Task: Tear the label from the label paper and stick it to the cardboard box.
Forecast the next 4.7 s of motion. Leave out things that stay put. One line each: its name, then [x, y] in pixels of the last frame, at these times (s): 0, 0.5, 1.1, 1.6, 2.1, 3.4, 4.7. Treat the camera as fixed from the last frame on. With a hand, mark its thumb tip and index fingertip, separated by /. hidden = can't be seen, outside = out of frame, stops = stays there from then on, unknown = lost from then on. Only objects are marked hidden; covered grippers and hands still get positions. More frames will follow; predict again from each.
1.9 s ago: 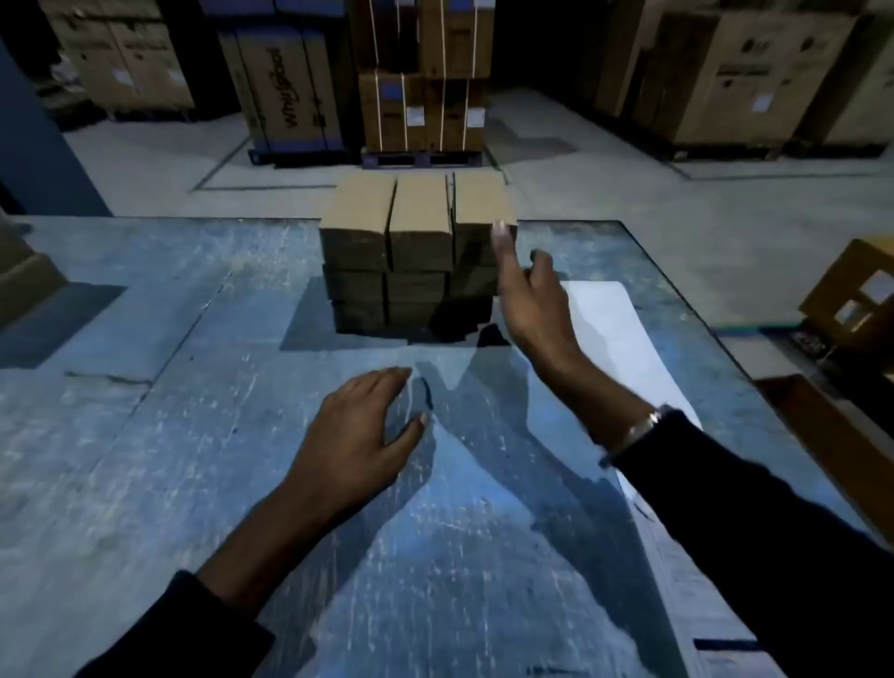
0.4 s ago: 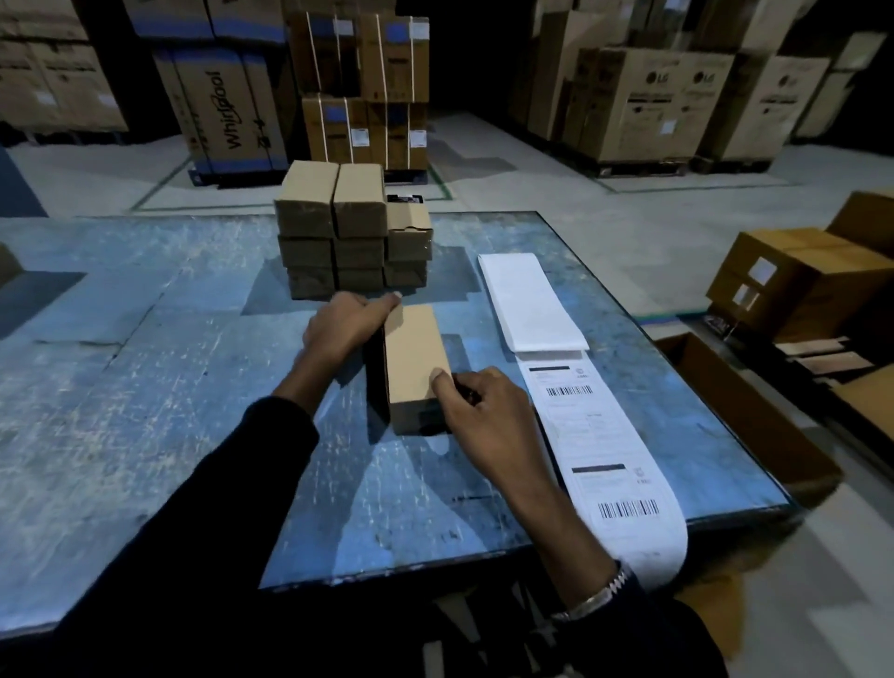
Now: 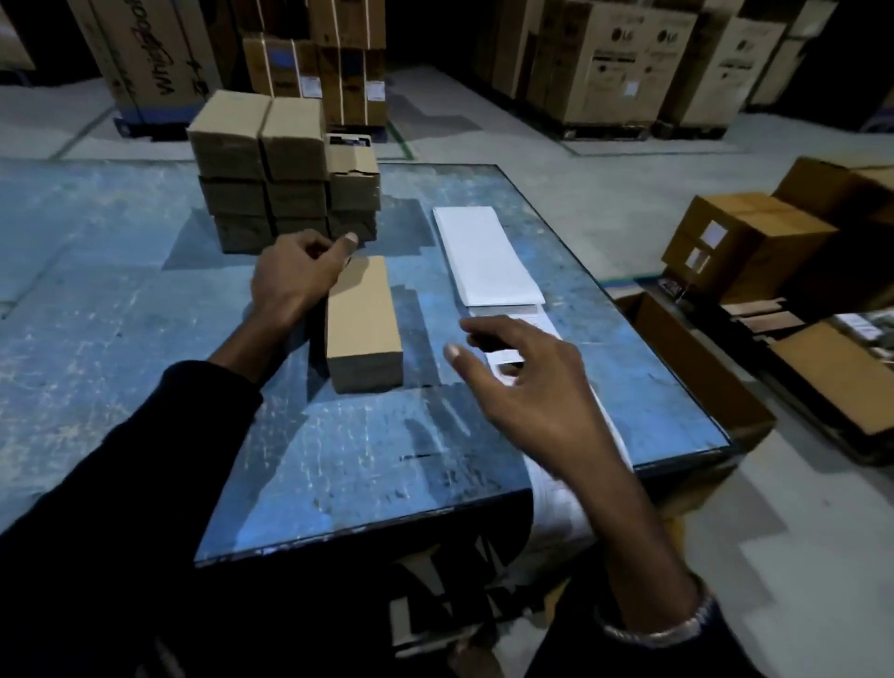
long white strip of label paper: [520, 333] [538, 382] [535, 343] [541, 364] [539, 331] [504, 287] [497, 291]
white barcode shipping label: hidden [584, 543] [635, 508] [643, 524] [614, 438] [587, 313] [577, 323]
left hand: [354, 233]/[338, 264] [494, 327]/[480, 308] [545, 367]/[548, 351] [532, 355]/[544, 337] [576, 429]/[586, 389] [535, 347]/[544, 351] [551, 351]/[561, 361]
right hand: [456, 344]/[462, 320] [524, 340]/[517, 307] [550, 325]/[540, 304] [622, 515]/[570, 393] [631, 385]/[621, 388] [561, 357]/[554, 337] [568, 372]/[557, 353]

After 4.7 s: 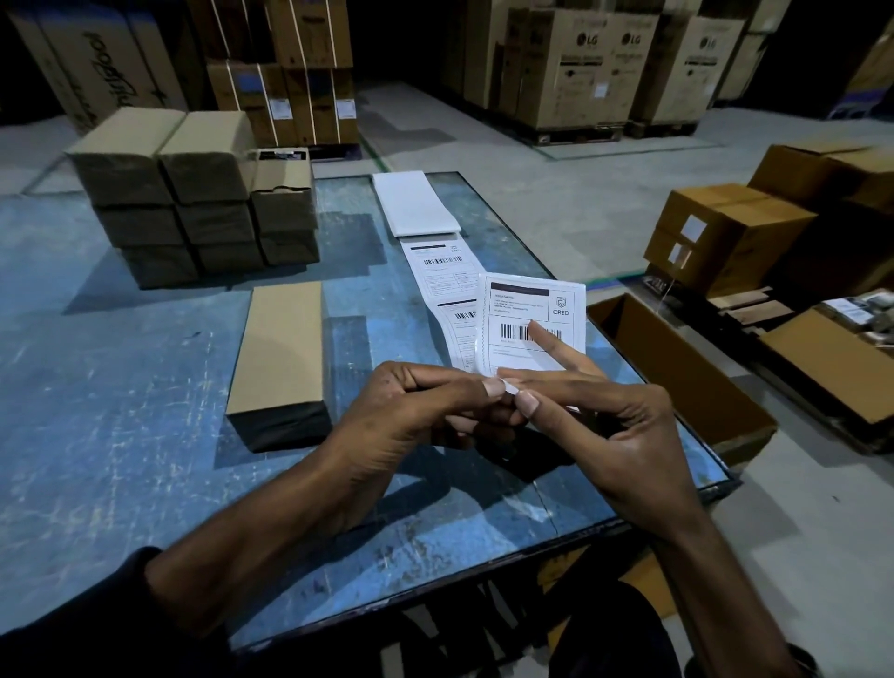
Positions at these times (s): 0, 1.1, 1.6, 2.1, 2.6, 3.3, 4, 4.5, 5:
white barcode shipping label: [531, 347] [533, 344] [533, 340] [537, 337] [535, 333] [520, 329] [545, 342] [534, 340] [549, 332]
left hand: [498, 387]/[514, 396] [495, 390]/[507, 398] [494, 393]/[505, 404] [504, 402]/[498, 405] [493, 403]/[491, 409] [510, 401]/[505, 405] [514, 421]/[507, 423] [519, 417]/[505, 419] [487, 397]/[484, 417]
right hand: [526, 406]/[512, 384] [521, 415]/[513, 384] [521, 417]/[514, 385] [518, 418]/[511, 392] [515, 419]/[506, 399] [518, 419]/[510, 394] [540, 410]/[530, 411] [527, 430]/[526, 407] [569, 381]/[571, 389]

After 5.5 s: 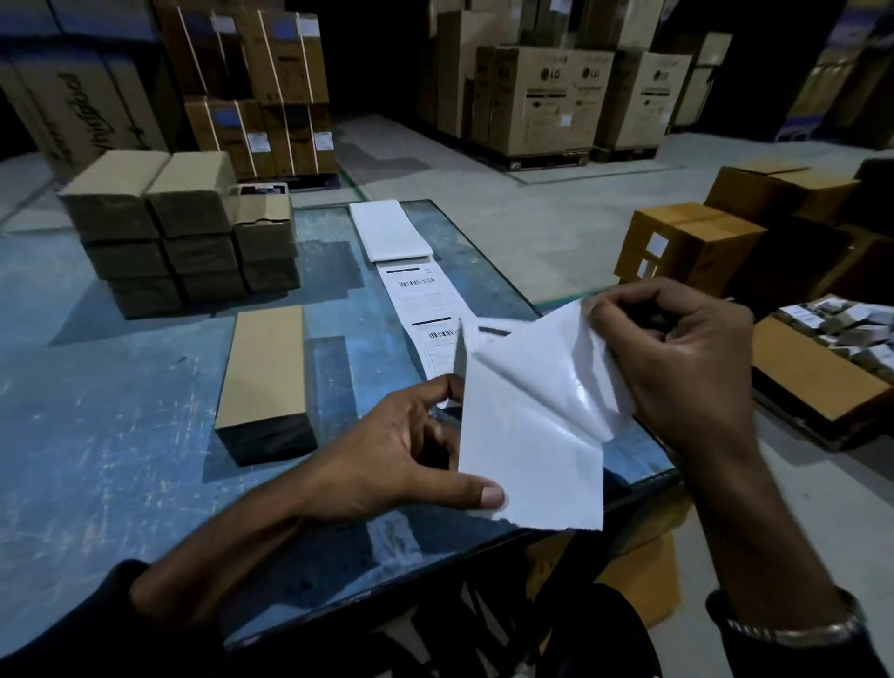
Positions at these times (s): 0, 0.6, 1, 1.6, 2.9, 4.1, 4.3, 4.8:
small brown cardboard box: [265, 382] [265, 382] [265, 382] [265, 382] [214, 374] [173, 364] [179, 372] [86, 361]
long white strip of label paper: [440, 343] [462, 352] [461, 352] [478, 389] [446, 374] stops
white barcode shipping label: [559, 370] [557, 407] [565, 385] [576, 262] [360, 285] [331, 237] [333, 255] [278, 300]
left hand: [486, 501]/[494, 410] [489, 426]/[477, 422] [500, 476]/[484, 469] [526, 508]/[482, 559] [255, 352]/[267, 329] [194, 368]/[219, 344] [193, 354]/[220, 356] [168, 248]/[208, 275]
right hand: [590, 308]/[590, 302] [555, 342]/[546, 332] [570, 303]/[570, 296] [607, 223]/[606, 226] [391, 275]/[383, 285] [363, 207]/[357, 212] [365, 216]/[352, 220] [300, 257]/[297, 260]

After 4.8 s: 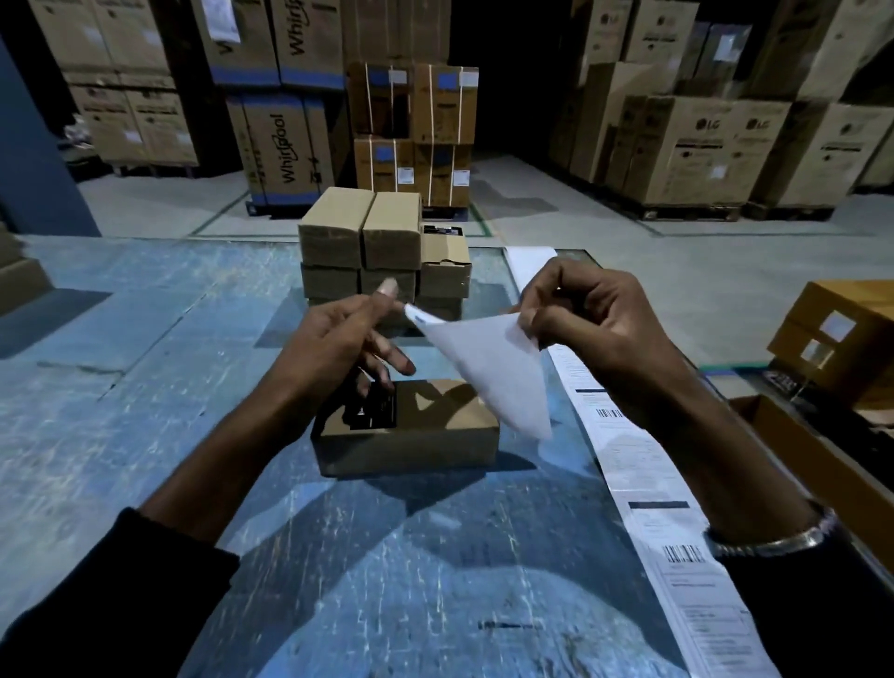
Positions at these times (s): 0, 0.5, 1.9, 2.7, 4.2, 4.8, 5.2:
small brown cardboard box: [407, 428] [407, 428] [407, 428] [407, 428] [407, 428] [372, 409] [359, 410]
white barcode shipping label: [496, 361] [438, 345] [462, 398] [456, 416] [454, 413] [438, 410] [433, 415]
left hand: [393, 289]/[411, 315] [393, 316]/[397, 288] [431, 333]/[436, 331] [432, 356]/[436, 351] [420, 351]/[421, 334] [372, 397]/[380, 382] [374, 398]/[382, 387]
right hand: [524, 320]/[526, 324] [478, 412]/[466, 315] [517, 451]/[532, 472] [502, 465]/[511, 495] [472, 378]/[486, 384] [415, 473]/[411, 376] [411, 427]/[423, 331]

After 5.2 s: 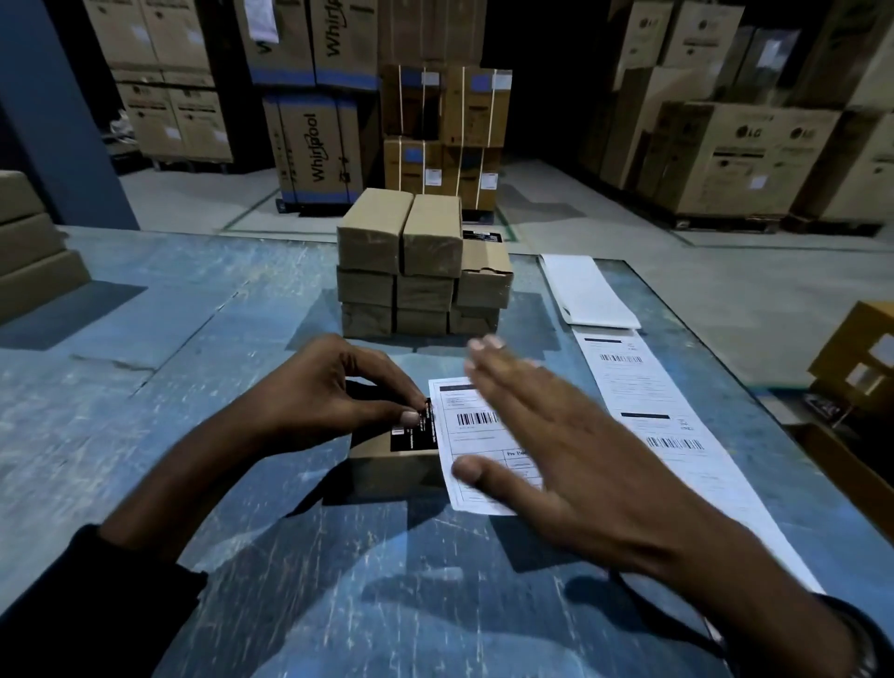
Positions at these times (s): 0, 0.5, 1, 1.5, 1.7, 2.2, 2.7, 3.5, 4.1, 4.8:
small brown cardboard box: [422, 450] [425, 453] [425, 455] [427, 456] [424, 456] [422, 457] [424, 460] [421, 462] [443, 448] [455, 331]
white barcode shipping label: [482, 442] [487, 445] [476, 441] [491, 449] [474, 439] [470, 438] [471, 440] [487, 415] [503, 442] [513, 357]
left hand: [411, 415]/[420, 403] [411, 419]/[415, 410] [411, 421]/[417, 410] [413, 420]/[417, 410] [415, 423]/[401, 407] [414, 420]/[402, 406] [416, 420]/[406, 406] [419, 423]/[410, 404] [424, 488]/[426, 414] [432, 371]/[385, 259]
right hand: [462, 458]/[469, 347] [473, 447]/[509, 368] [453, 450]/[449, 369] [504, 409]/[532, 345] [434, 474]/[457, 375] [438, 459]/[461, 377] [438, 443]/[467, 363] [429, 469]/[423, 391] [526, 359]/[517, 411] [534, 370]/[555, 297]

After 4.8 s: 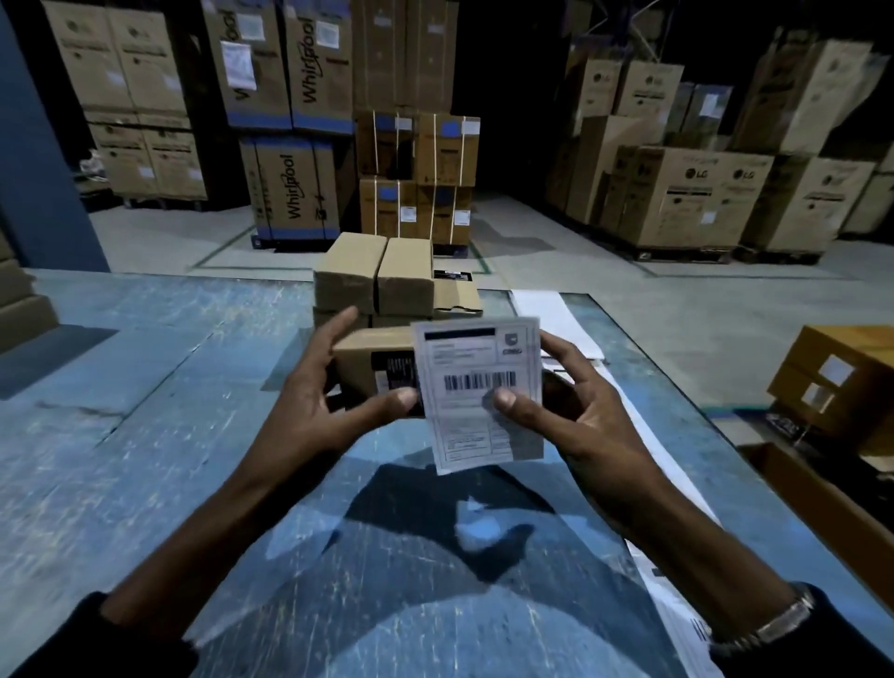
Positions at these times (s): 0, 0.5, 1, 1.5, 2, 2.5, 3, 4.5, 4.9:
small brown cardboard box: [426, 370] [442, 383] [432, 396] [429, 405] [430, 407] [423, 409] [423, 414] [427, 424] [438, 418]
white barcode shipping label: [481, 393] [489, 408] [478, 421] [470, 434] [466, 440] [463, 448] [461, 449] [457, 456] [482, 432]
left hand: [405, 410]/[359, 304] [454, 403]/[356, 322] [402, 408]/[414, 436] [371, 383]/[346, 357] [415, 387]/[345, 353] [379, 378]/[352, 368] [379, 374]/[357, 371] [369, 360]/[374, 389] [435, 383]/[404, 369]
right hand: [501, 405]/[518, 336] [480, 393]/[509, 351] [467, 399]/[509, 377] [551, 362]/[484, 374] [510, 383]/[476, 378] [531, 352]/[479, 328] [522, 356]/[472, 345] [463, 386]/[462, 329] [527, 347]/[507, 308]

